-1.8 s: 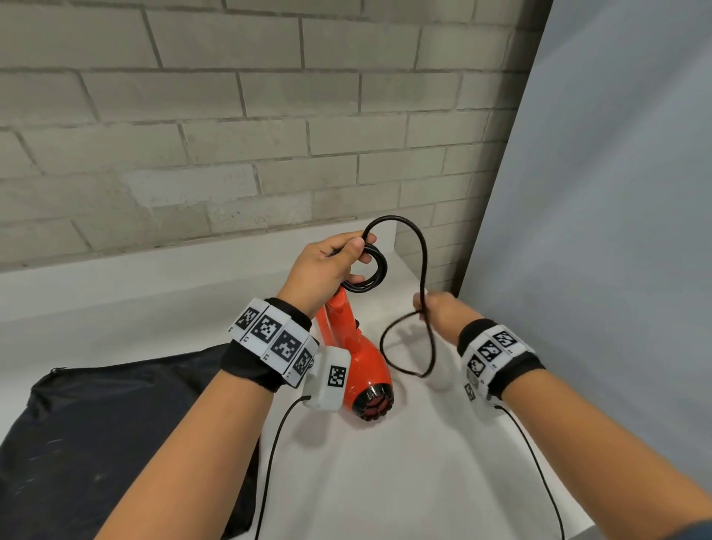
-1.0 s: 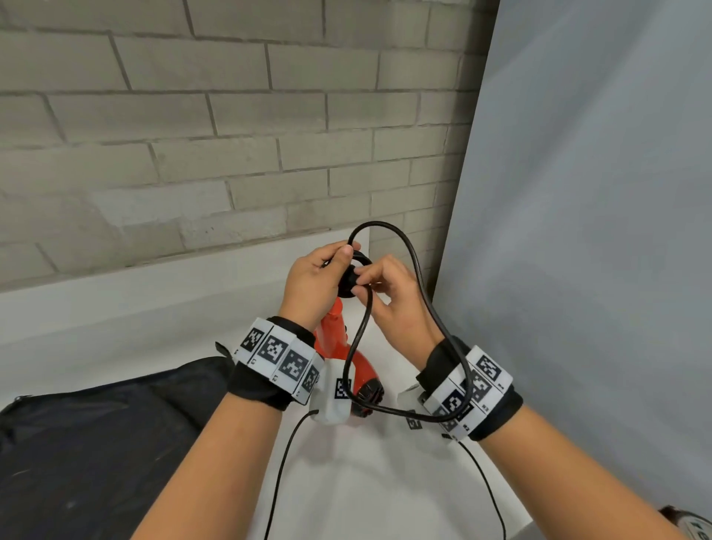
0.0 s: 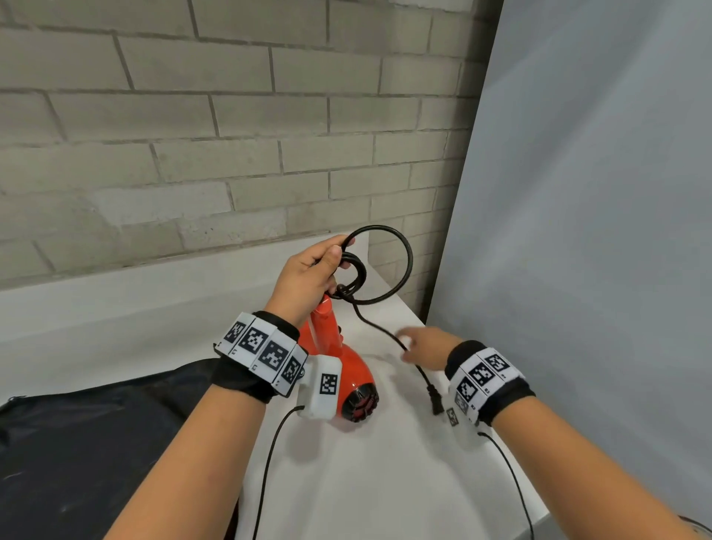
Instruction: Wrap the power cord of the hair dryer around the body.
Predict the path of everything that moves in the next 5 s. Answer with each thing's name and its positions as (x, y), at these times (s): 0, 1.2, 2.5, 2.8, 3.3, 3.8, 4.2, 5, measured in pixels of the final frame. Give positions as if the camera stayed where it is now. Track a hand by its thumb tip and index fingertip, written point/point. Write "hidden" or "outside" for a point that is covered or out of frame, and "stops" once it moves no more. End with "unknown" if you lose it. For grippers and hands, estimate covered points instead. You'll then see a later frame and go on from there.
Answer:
left hand: (335, 244)/(349, 232) (324, 247)/(341, 257) (354, 257)/(365, 256) (352, 256)/(363, 255) (350, 250)/(360, 245) (364, 242)/(372, 246) (374, 252)/(384, 250) (362, 251)/(379, 244)
right hand: (402, 355)/(395, 339) (380, 306)/(373, 312) (411, 344)/(426, 345) (411, 405)/(431, 408) (405, 295)/(413, 291) (369, 271)/(378, 274) (373, 271)/(369, 247) (366, 295)/(353, 287)

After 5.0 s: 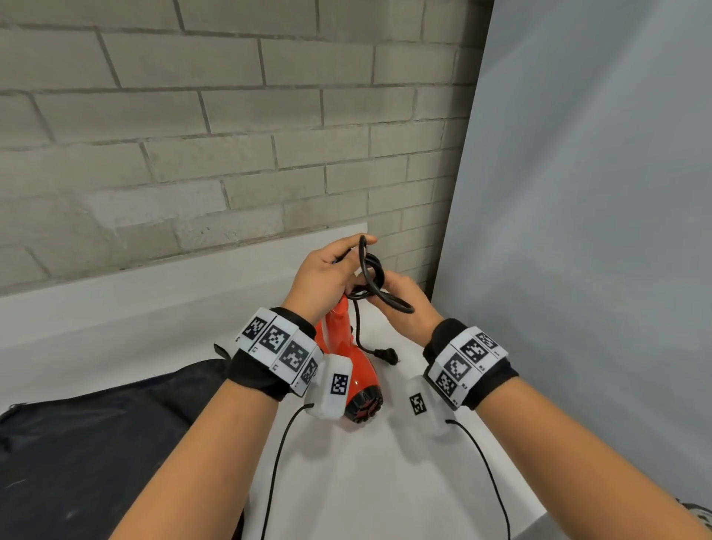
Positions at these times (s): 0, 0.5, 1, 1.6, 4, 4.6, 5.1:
left hand: (360, 247)/(377, 239) (358, 243)/(376, 236) (344, 248)/(359, 250) (358, 262)/(368, 254) (347, 238)/(369, 243) (338, 237)/(358, 232) (352, 246)/(356, 259)
right hand: (366, 291)/(353, 283) (360, 291)/(348, 290) (370, 315)/(357, 289) (383, 225)/(376, 241) (358, 255)/(353, 228) (372, 321)/(359, 293) (384, 294)/(376, 302)

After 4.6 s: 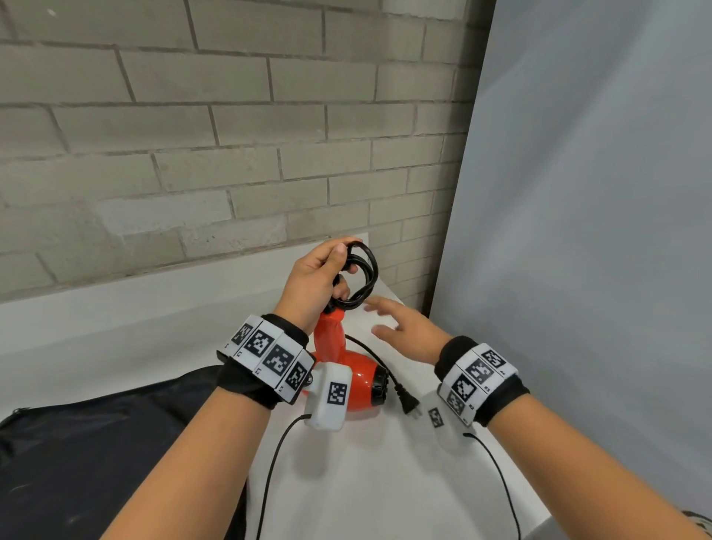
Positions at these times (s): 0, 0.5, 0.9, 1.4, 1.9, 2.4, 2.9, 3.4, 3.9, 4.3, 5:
left hand: (343, 245)/(362, 241) (356, 255)/(359, 266) (379, 280)/(394, 266) (378, 278)/(387, 272) (361, 259)/(372, 250) (359, 244)/(368, 247) (362, 252)/(370, 260) (352, 245)/(363, 253) (336, 243)/(353, 247) (354, 249)/(362, 254) (379, 281)/(387, 263)
right hand: (374, 328)/(361, 300) (386, 302)/(378, 309) (410, 247)/(399, 248) (412, 252)/(409, 256) (419, 362)/(411, 363) (386, 268)/(379, 261) (358, 273)/(371, 248) (361, 276)/(367, 262) (410, 354)/(404, 347) (376, 290)/(371, 302) (403, 224)/(395, 231)

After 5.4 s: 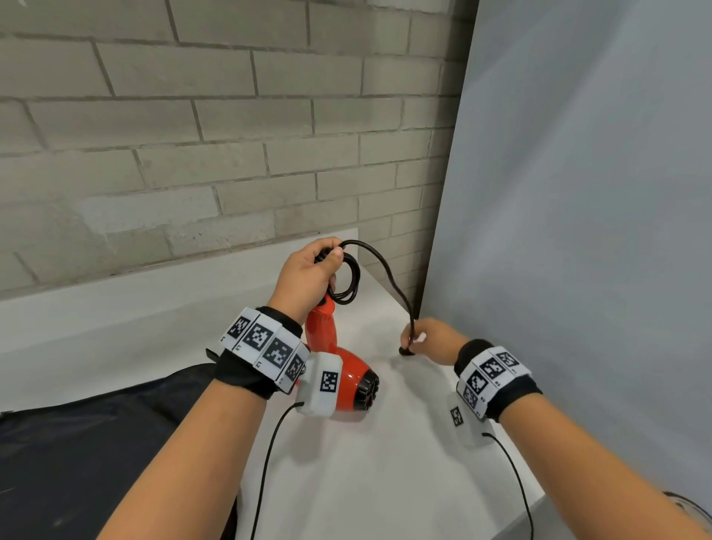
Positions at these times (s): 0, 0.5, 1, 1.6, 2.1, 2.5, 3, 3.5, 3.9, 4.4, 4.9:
left hand: (339, 247)/(347, 242) (338, 240)/(347, 234) (359, 253)/(372, 240) (335, 247)/(351, 252) (354, 257)/(359, 251) (365, 275)/(374, 247) (350, 248)/(356, 246) (343, 241)/(351, 241) (361, 259)/(371, 263) (343, 253)/(358, 248) (367, 272)/(370, 264)
right hand: (407, 343)/(403, 348) (391, 262)/(400, 256) (361, 273)/(357, 257) (394, 353)/(381, 338) (387, 255)/(384, 275) (379, 213)/(370, 231) (399, 314)/(397, 319) (384, 268)/(390, 265) (358, 276)/(370, 243) (388, 328)/(373, 330) (413, 249)/(408, 267)

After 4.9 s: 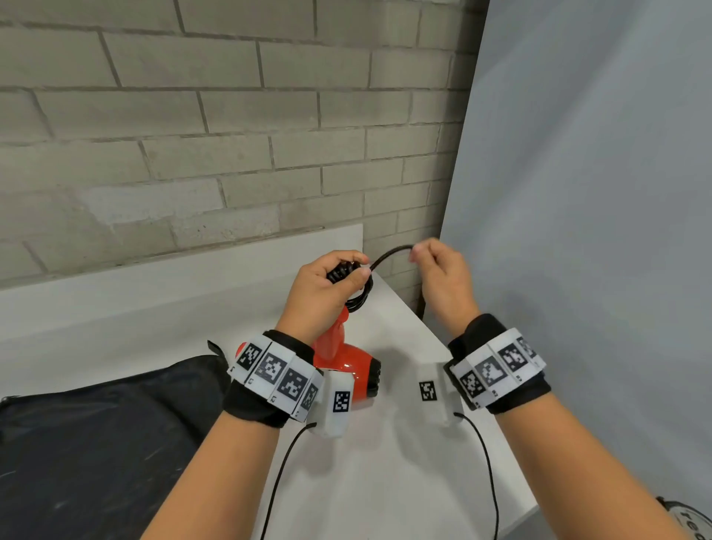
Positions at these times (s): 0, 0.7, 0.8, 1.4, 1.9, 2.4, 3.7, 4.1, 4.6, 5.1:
orange hair dryer with black cord: (339, 359) (348, 344) (346, 343) (356, 338) stops
left hand: (366, 266)/(370, 258) (352, 241)/(355, 228) (353, 237)/(356, 228) (372, 236)/(375, 223) (373, 243)/(383, 227) (389, 251)/(392, 237) (383, 241)/(390, 234) (379, 245)/(389, 228) (399, 248)/(403, 235) (400, 253)/(403, 245)
right hand: (415, 244)/(408, 262) (420, 279)/(410, 279) (428, 292)/(417, 293) (379, 251)/(381, 251) (368, 268)/(363, 253) (431, 221)/(426, 235) (384, 263)/(392, 264) (376, 266)/(386, 246) (420, 224)/(417, 228) (424, 236)/(421, 242)

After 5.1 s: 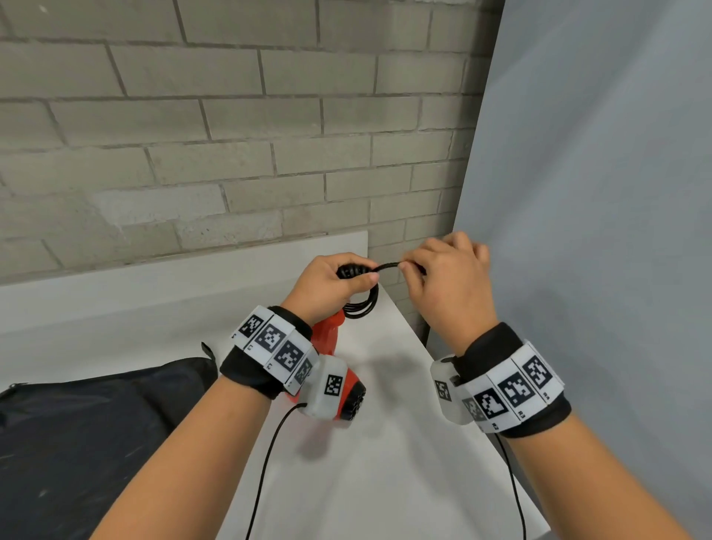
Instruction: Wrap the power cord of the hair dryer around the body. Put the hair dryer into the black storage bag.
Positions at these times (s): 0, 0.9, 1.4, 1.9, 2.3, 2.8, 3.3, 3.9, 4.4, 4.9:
orange hair dryer with black cord: (326, 362) (324, 359) (327, 363) (323, 361) (323, 360) (322, 362) (335, 362) (367, 353) (356, 363) (349, 361)
left hand: (378, 273)/(382, 264) (365, 252)/(376, 249) (388, 277)/(390, 260) (376, 287)/(377, 264) (379, 277)/(378, 264) (372, 271)/(370, 268) (392, 285)/(396, 271) (308, 313)/(313, 320) (290, 367)/(299, 372) (275, 356)/(264, 356)
right hand: (402, 257)/(402, 262) (366, 278)/(373, 271) (368, 287)/(382, 263) (367, 305)/(354, 291) (386, 278)/(372, 267) (360, 371)/(354, 340) (323, 397)/(327, 359) (376, 379)/(374, 331) (381, 387)/(374, 336) (367, 392)/(367, 340)

